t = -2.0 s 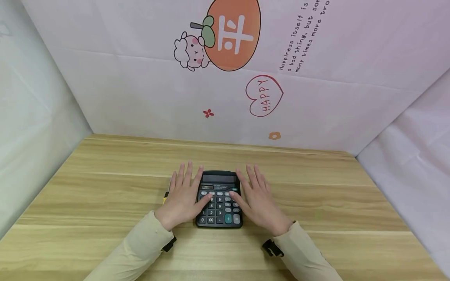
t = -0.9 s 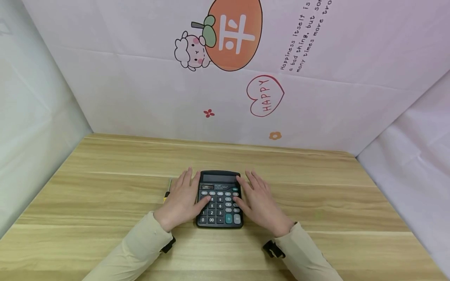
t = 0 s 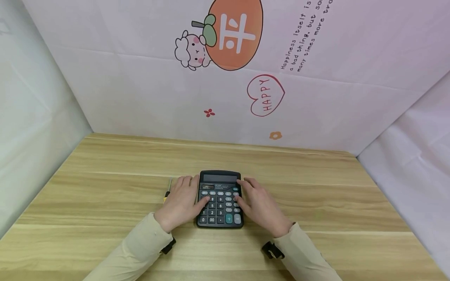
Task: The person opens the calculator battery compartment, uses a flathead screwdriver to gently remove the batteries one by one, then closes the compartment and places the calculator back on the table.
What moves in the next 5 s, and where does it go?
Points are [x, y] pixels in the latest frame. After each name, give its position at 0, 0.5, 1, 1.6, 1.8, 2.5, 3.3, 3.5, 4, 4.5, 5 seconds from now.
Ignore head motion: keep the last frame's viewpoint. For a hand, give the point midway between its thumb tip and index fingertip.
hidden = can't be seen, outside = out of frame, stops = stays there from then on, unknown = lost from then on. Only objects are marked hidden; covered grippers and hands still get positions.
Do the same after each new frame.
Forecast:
right hand: [241, 189] [239, 190] [238, 192] [237, 193] [236, 194] stops

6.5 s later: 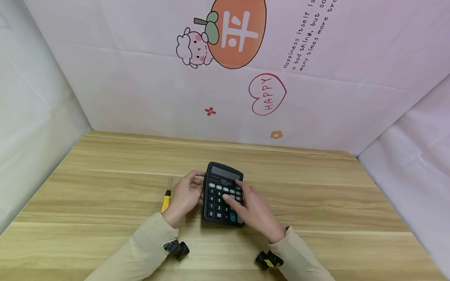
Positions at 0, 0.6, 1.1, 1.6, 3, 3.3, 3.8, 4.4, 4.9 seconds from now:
left hand: [209, 180] [209, 183] [213, 188] [214, 191] [222, 184] [223, 189] stops

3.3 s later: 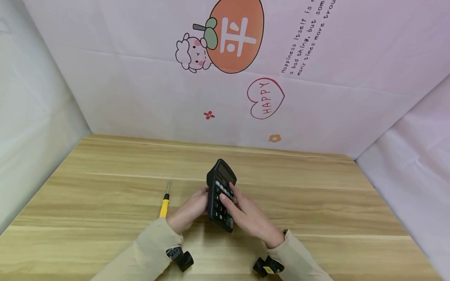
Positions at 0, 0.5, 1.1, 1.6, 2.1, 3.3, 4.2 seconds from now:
right hand: [230, 188] [230, 188] [231, 187] [231, 186] [233, 186] [238, 182] [241, 184]

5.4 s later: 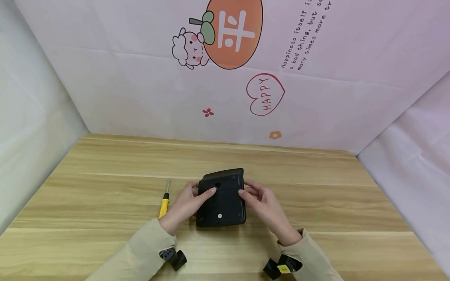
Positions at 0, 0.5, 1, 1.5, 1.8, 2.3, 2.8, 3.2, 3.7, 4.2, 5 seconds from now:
left hand: [212, 187] [209, 185] [209, 187] [208, 188] [208, 190] [209, 192] [208, 193] stops
right hand: [245, 186] [244, 187] [244, 190] [242, 192] [242, 192] [242, 195] [241, 196] stops

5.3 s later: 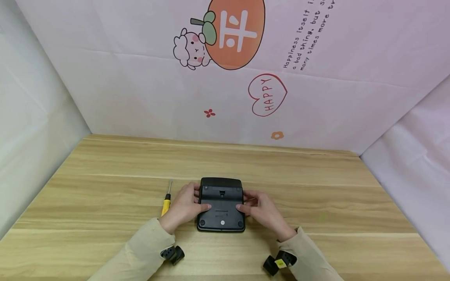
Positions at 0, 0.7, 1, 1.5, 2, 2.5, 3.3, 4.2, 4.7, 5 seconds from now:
right hand: [244, 200] [242, 201] [242, 200] [242, 197] [240, 196] [233, 193] [227, 191] stops

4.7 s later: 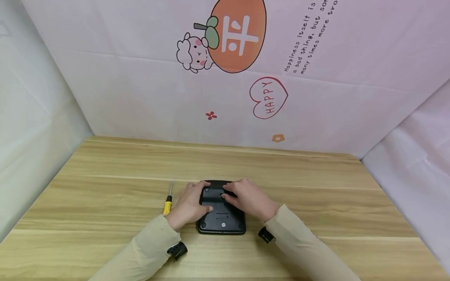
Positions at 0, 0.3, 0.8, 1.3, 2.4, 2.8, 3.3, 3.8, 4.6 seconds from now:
small black battery cover: [221, 191] [222, 190] [221, 188] [221, 188] [221, 190] [223, 191] [229, 190] [236, 189] [241, 189]
right hand: [227, 193] [227, 193] [226, 189] [225, 188] [225, 191] [226, 191] [230, 191] [235, 190] [241, 190]

